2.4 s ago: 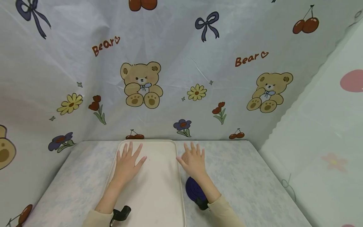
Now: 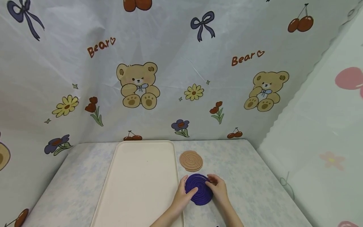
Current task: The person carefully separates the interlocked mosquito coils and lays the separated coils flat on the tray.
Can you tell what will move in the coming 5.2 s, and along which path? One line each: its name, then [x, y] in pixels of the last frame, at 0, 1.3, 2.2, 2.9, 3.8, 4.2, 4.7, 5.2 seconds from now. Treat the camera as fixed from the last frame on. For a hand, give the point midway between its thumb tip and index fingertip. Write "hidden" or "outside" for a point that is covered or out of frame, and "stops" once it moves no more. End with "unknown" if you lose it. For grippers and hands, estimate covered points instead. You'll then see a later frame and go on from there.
purple mosquito coil: [199, 189] [198, 188] [179, 167] [157, 158] [153, 159] [152, 158] [153, 158] [147, 155]
purple mosquito coil: [199, 189] [199, 188] [179, 166] [157, 158] [154, 158] stops
left hand: [195, 183] [190, 181] [166, 164] [144, 156] [138, 155] [137, 155] [139, 155] [132, 154]
right hand: [209, 180] [210, 177] [191, 157] [173, 151] stops

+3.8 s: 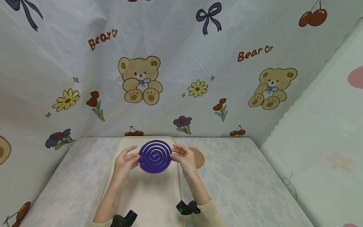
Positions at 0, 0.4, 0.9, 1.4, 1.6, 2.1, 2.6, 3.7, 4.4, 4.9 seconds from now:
purple mosquito coil: [155, 156] [154, 156] [154, 156] [149, 152] [146, 151] [136, 153] [131, 158] stops
left hand: [140, 152] [139, 152] [140, 152] [133, 151] [130, 151] [123, 154] [121, 160] stops

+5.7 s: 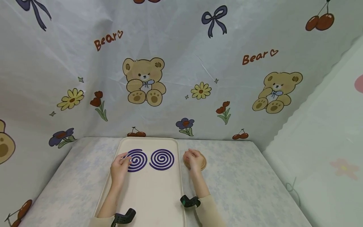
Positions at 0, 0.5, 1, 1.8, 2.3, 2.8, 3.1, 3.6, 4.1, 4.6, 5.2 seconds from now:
tan mosquito coil: [197, 160] [197, 160] [195, 161] [196, 160] [197, 159] [194, 154] [189, 152] [173, 154] [164, 157] [161, 159] [161, 160]
tan mosquito coil: [197, 160] [197, 160] [195, 161] [196, 160] [197, 159] [194, 154] [189, 152] [174, 155] [164, 157] [161, 159] [161, 160]
left hand: [130, 156] [152, 160] [178, 161] [192, 156] [191, 157] [183, 152] [178, 151] [161, 155] [150, 156] [145, 156] [144, 156]
right hand: [190, 151] [201, 152] [205, 154] [207, 157] [209, 157] [206, 152] [203, 149] [189, 149] [180, 151] stops

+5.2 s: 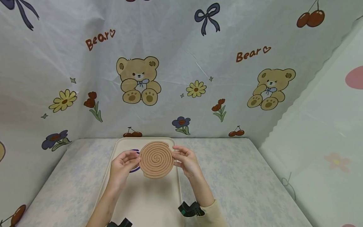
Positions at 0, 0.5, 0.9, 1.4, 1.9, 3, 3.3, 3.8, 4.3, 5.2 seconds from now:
tan mosquito coil: [157, 160] [155, 160] [156, 162] [155, 161] [156, 160] [151, 159] [150, 162] [151, 161] [150, 158] [141, 157]
left hand: [140, 157] [139, 156] [139, 156] [139, 156] [139, 157] [133, 158] [133, 158] [134, 157] [131, 156] [123, 156]

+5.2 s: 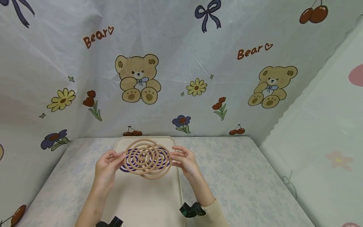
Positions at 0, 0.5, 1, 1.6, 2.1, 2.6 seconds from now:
tan mosquito coil: [141, 157] [136, 165] [129, 176] [126, 185] [126, 189] [126, 191]
tan mosquito coil: [155, 161] [161, 165] [161, 174] [162, 179] [161, 183] [160, 185]
left hand: [123, 155] [122, 162] [113, 174] [112, 182] stops
right hand: [173, 152] [177, 157] [178, 165] [177, 171] [175, 173] [176, 175]

